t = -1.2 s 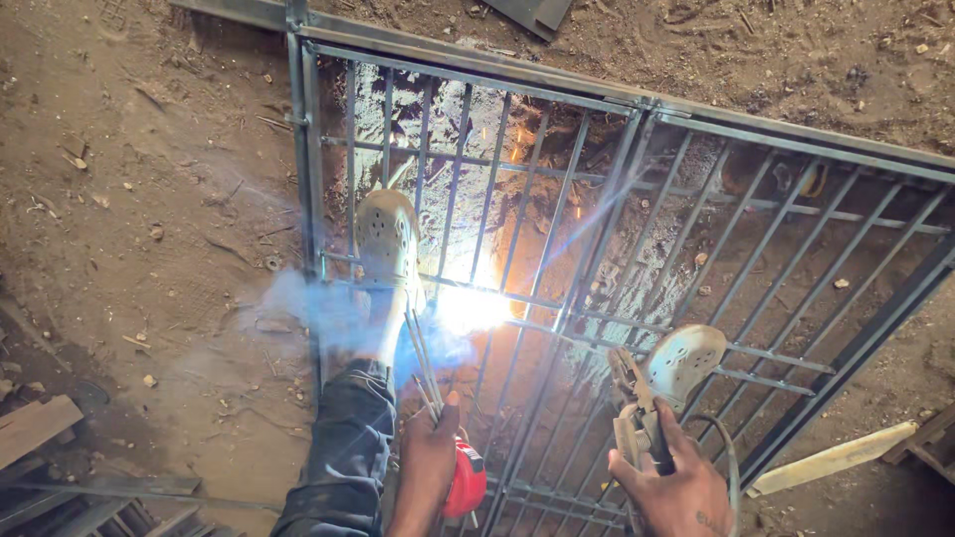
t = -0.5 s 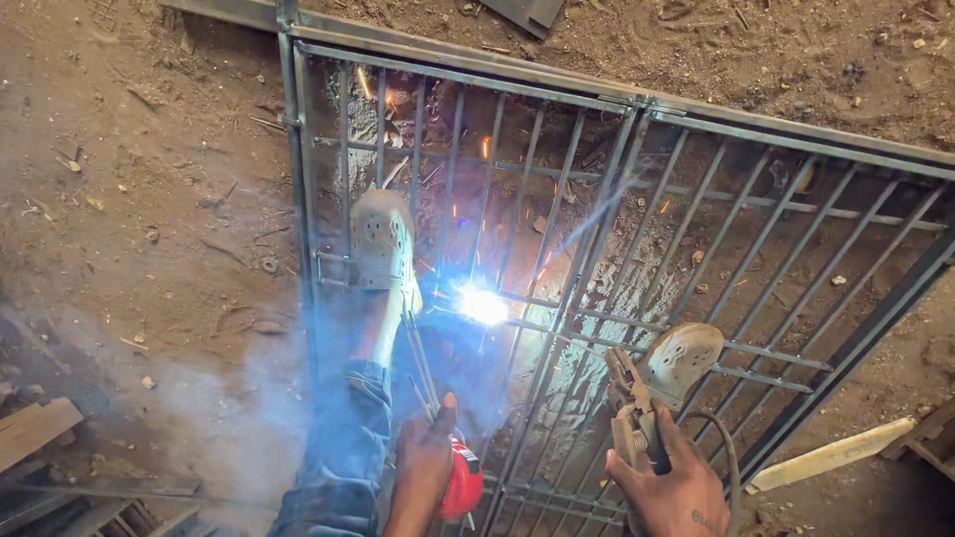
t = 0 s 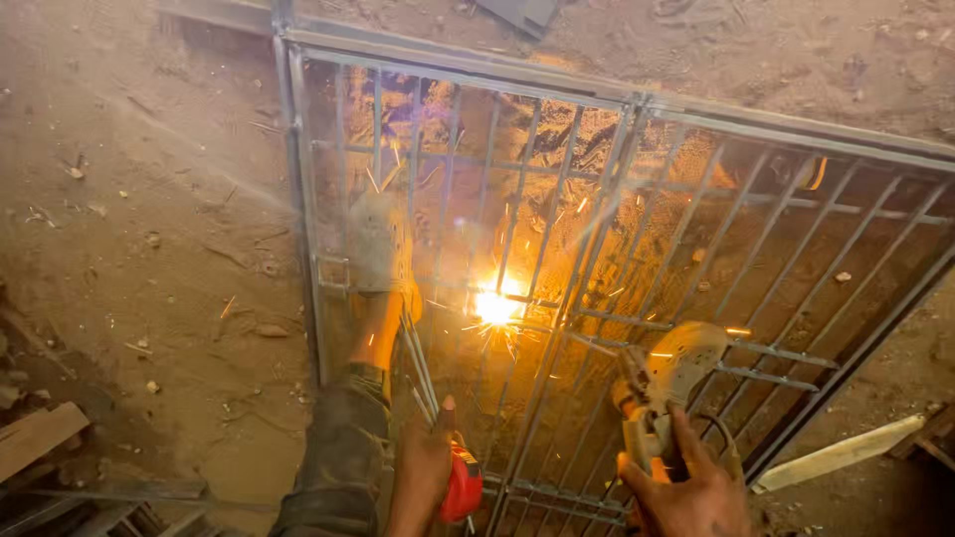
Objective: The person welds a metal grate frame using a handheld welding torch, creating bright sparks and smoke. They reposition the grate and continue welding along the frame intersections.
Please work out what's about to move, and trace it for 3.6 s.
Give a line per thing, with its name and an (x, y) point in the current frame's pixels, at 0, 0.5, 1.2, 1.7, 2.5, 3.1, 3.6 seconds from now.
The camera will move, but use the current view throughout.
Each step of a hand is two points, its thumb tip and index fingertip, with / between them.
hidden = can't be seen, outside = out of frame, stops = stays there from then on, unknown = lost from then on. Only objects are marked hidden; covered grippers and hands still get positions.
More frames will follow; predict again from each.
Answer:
welding electrode holder: (643, 419) (659, 422) (662, 423) (663, 424) outside outside outside
red tape measure: (461, 482) (461, 481) (461, 480) (461, 480) (416, 501) outside outside
bunch of welding rods: (425, 388) (427, 388) (427, 386) (428, 385) (412, 447) outside outside
left hand: (448, 404)/(450, 434) (450, 400)/(452, 436) (452, 400)/(457, 431) (452, 401)/(455, 435) (415, 413)/(422, 446) outside outside
right hand: (623, 460)/(663, 403) (635, 462)/(690, 405) (636, 463)/(698, 410) (636, 466)/(696, 411) outside outside outside

